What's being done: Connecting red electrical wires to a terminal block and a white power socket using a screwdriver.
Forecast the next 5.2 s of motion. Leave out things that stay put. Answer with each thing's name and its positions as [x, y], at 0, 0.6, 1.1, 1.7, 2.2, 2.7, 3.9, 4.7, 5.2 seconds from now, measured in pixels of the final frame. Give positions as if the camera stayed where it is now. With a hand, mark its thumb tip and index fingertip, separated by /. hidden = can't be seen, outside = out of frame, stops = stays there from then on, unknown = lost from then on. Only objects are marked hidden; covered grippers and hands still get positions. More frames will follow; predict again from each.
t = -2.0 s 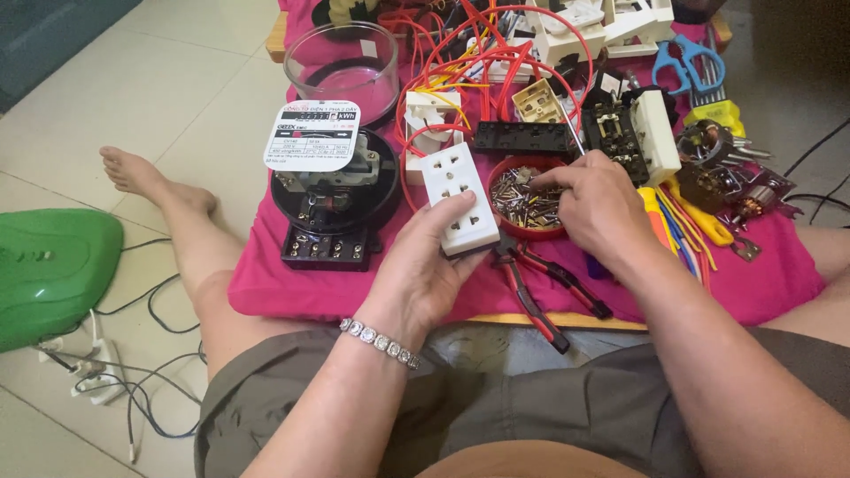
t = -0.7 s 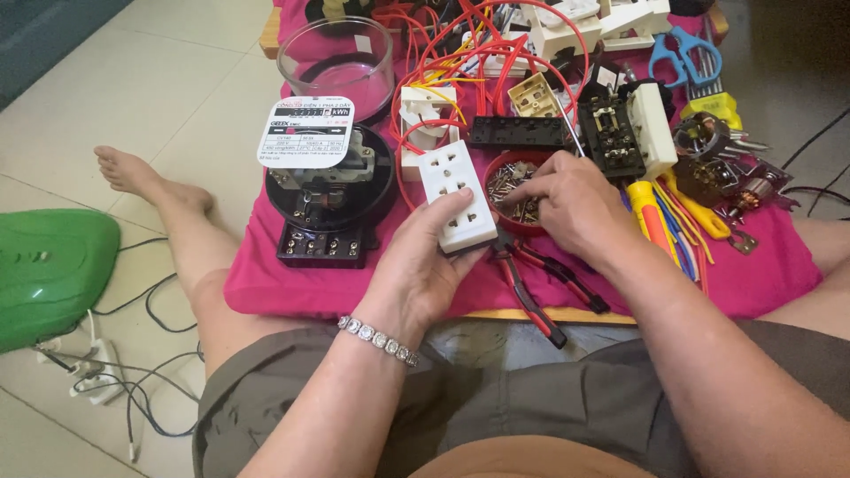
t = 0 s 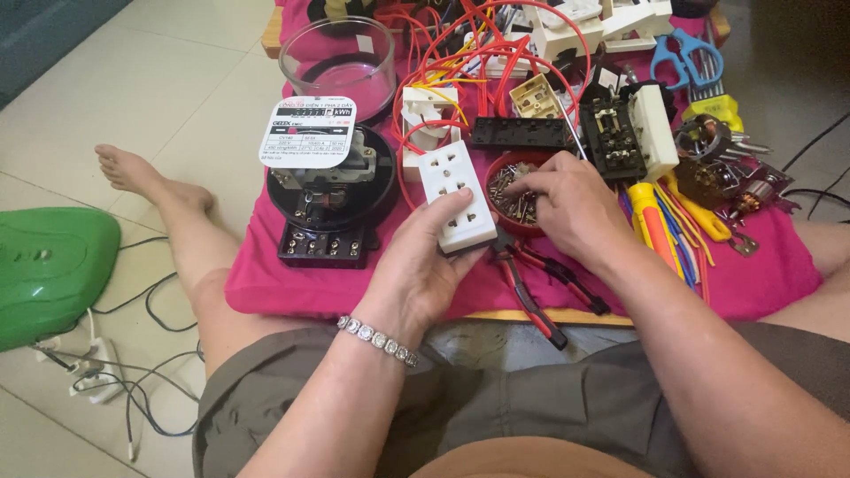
white power socket: [456, 197] [459, 196] [472, 191] [471, 195] [468, 196] [465, 196] [498, 201] [509, 198] [493, 195]
small metal screw: hidden hidden hidden hidden hidden hidden [513, 217] [502, 215] [496, 214]
left hand: [470, 188]/[454, 190] [473, 188]/[455, 192] [494, 190]/[463, 177] [491, 193]/[465, 184] [487, 192]/[461, 185] [482, 193]/[458, 187] [491, 189]/[483, 188] [506, 191]/[493, 182] [497, 179]/[479, 178]
right hand: [550, 196]/[511, 195] [510, 214]/[500, 215] [506, 213]/[506, 205] [502, 211]/[501, 204] [496, 208]/[502, 198] [493, 205]/[499, 202] [533, 233]/[520, 219] [511, 221]/[523, 186] [599, 209]/[608, 188]

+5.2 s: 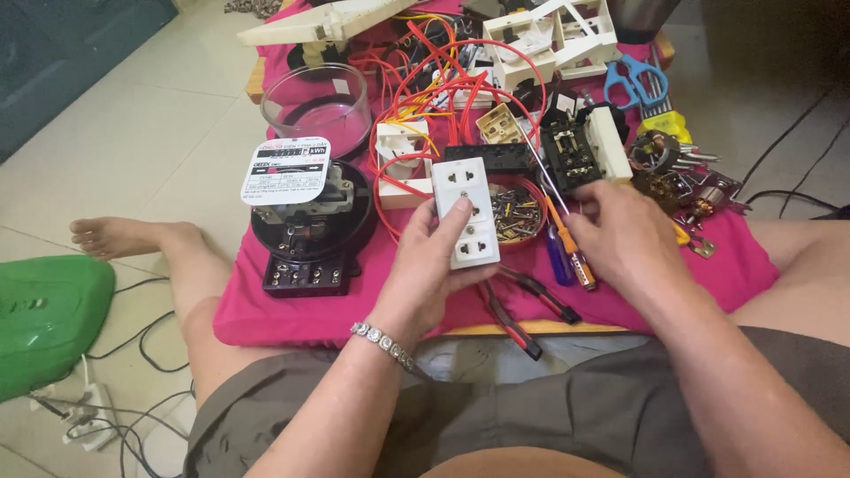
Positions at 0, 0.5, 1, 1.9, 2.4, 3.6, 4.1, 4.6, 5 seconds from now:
white power socket: [465, 212] [470, 206] [482, 211] [489, 224] [478, 216] [483, 200] [471, 194] [472, 196] [466, 200]
long red-handled screwdriver: [563, 203] [565, 206] [551, 164] [538, 184] [595, 238] [626, 276] [621, 263] [601, 256] [576, 259]
left hand: [465, 197]/[452, 196] [496, 222]/[453, 194] [507, 239]/[461, 194] [502, 227]/[474, 205] [485, 223]/[470, 198] [485, 212]/[467, 180] [476, 202]/[456, 175] [478, 200]/[471, 184] [469, 199]/[477, 199]
right hand: [567, 221]/[576, 200] [569, 219]/[568, 208] [549, 171]/[547, 186] [512, 184]/[516, 186] [590, 272]/[581, 225] [640, 319]/[624, 280] [630, 305]/[615, 271] [613, 296]/[606, 261] [585, 297]/[573, 258]

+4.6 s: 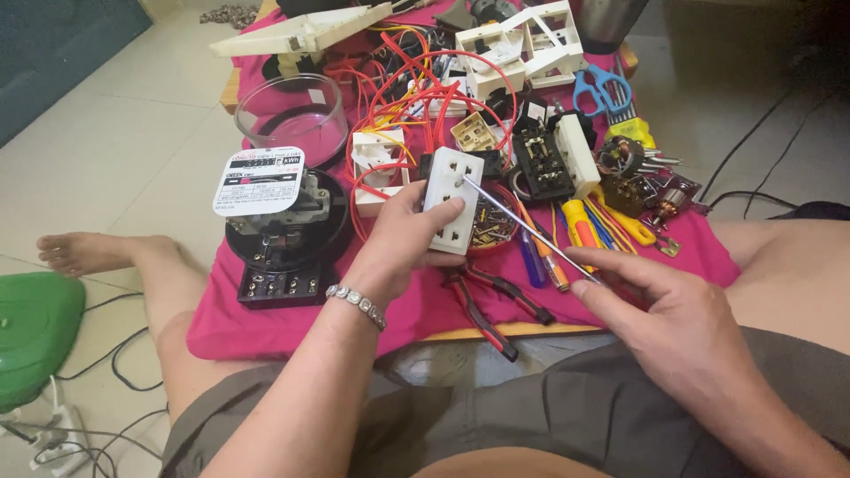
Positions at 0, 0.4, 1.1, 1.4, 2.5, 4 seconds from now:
white power socket: [450, 200] [445, 205] [443, 201] [455, 195] [471, 199] [477, 197]
long red-handled screwdriver: [564, 258] [545, 259] [555, 253] [592, 261] [604, 271] [598, 289]
left hand: [456, 205]/[450, 189] [447, 204]/[455, 204] [446, 204]/[448, 194] [459, 200]/[446, 177] [470, 215]/[449, 180] [476, 225]/[455, 187]
right hand: [586, 296]/[579, 263] [560, 298]/[549, 260] [586, 284]/[567, 257] [624, 301]/[606, 268] [648, 308]/[627, 282] [632, 323]/[624, 323]

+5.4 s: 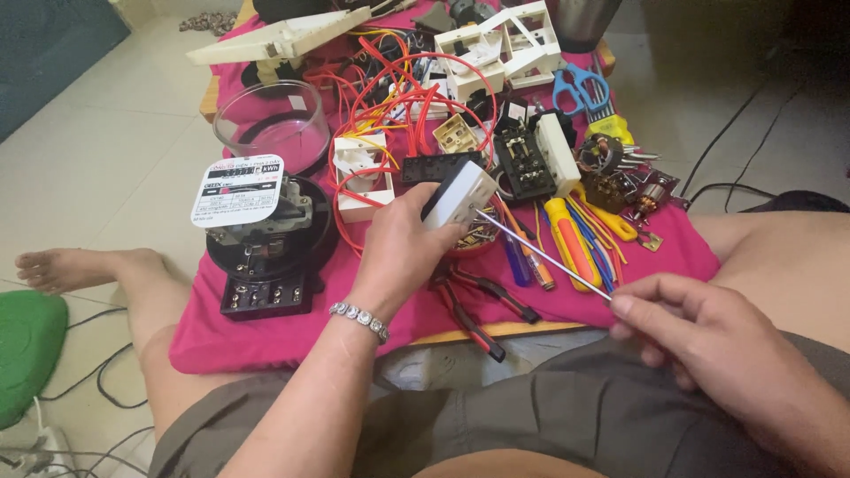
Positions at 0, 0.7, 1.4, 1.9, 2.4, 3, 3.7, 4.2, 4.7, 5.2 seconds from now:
white power socket: [458, 202] [457, 205] [453, 200] [453, 200] [450, 197] [448, 197] [445, 204] [437, 205] stops
long red-handled screwdriver: [588, 284] [590, 298] [588, 283] [587, 286] [582, 287] [571, 288] [563, 296] [569, 294] [569, 289] [564, 296]
left hand: [457, 235]/[442, 195] [455, 235]/[433, 192] [454, 231]/[437, 191] [452, 230]/[436, 190] [450, 229]/[434, 188] [451, 230]/[435, 189] [446, 234]/[431, 195] stops
right hand: [629, 304]/[615, 320] [631, 297]/[604, 346] [620, 323]/[615, 302] [616, 327]/[618, 306] [605, 325]/[605, 298] [606, 320]/[587, 300] [604, 315]/[579, 326] [592, 331]/[580, 302] [597, 328]/[588, 300] [589, 335]/[588, 313]

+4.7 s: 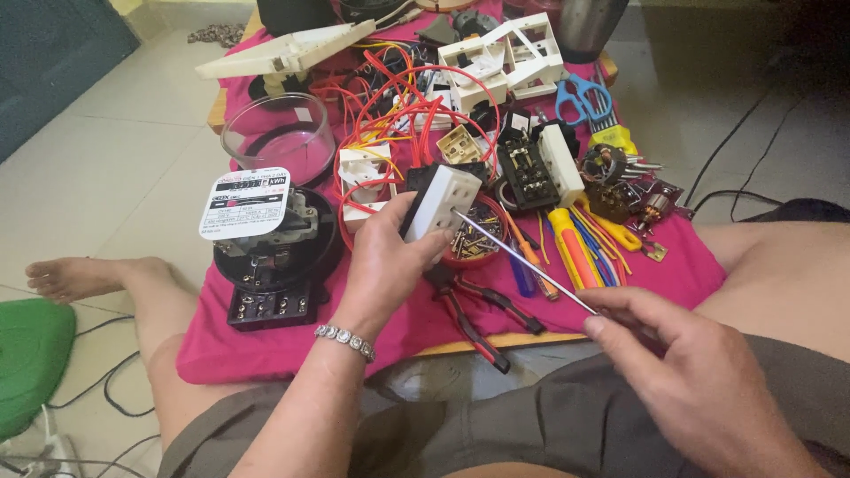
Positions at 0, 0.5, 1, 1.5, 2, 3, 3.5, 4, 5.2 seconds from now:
white power socket: [441, 210] [441, 210] [443, 209] [444, 206] [446, 205] [447, 213] [451, 213] [452, 216] [480, 226]
long red-handled screwdriver: [571, 296] [566, 303] [566, 312] [569, 306] [566, 305] [578, 312] [579, 310] [574, 318] [546, 177]
left hand: [443, 241]/[427, 202] [442, 241]/[429, 203] [445, 239]/[429, 200] [447, 236]/[433, 201] [445, 238]/[431, 196] [447, 244]/[430, 205] [451, 247]/[436, 205] [452, 248]/[433, 209] [486, 231]/[466, 194]
right hand: [599, 336]/[591, 308] [591, 342]/[590, 321] [585, 344]/[568, 314] [617, 309]/[581, 327] [601, 321]/[579, 337] [617, 310]/[591, 330] [592, 350]/[576, 308] [606, 319]/[593, 348] [512, 196]/[530, 191]

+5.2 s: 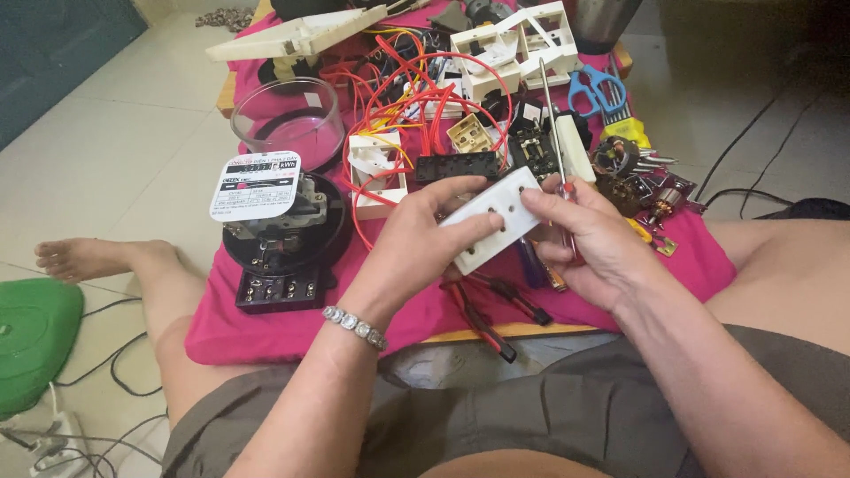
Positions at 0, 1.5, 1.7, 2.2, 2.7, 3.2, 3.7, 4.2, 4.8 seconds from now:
white power socket: [491, 219] [479, 195] [471, 193] [469, 195] stops
long red-handled screwdriver: [560, 170] [559, 160] [566, 188] [572, 299] [577, 310] [576, 310] [580, 314] stops
left hand: [498, 223]/[478, 186] [478, 219]/[446, 196] [456, 226]/[437, 196] [457, 226]/[438, 199] [460, 232]/[441, 198] [461, 233]/[442, 197] [464, 236]/[447, 192] [462, 235]/[449, 188] [463, 234]/[445, 185]
right hand: [525, 189]/[544, 184] [520, 175]/[538, 176] [575, 220]/[557, 207] [592, 334]/[573, 297] [607, 313]/[572, 309] [604, 320]/[578, 322] [592, 341]/[581, 326] [597, 341]/[576, 321] [602, 336]/[586, 314]

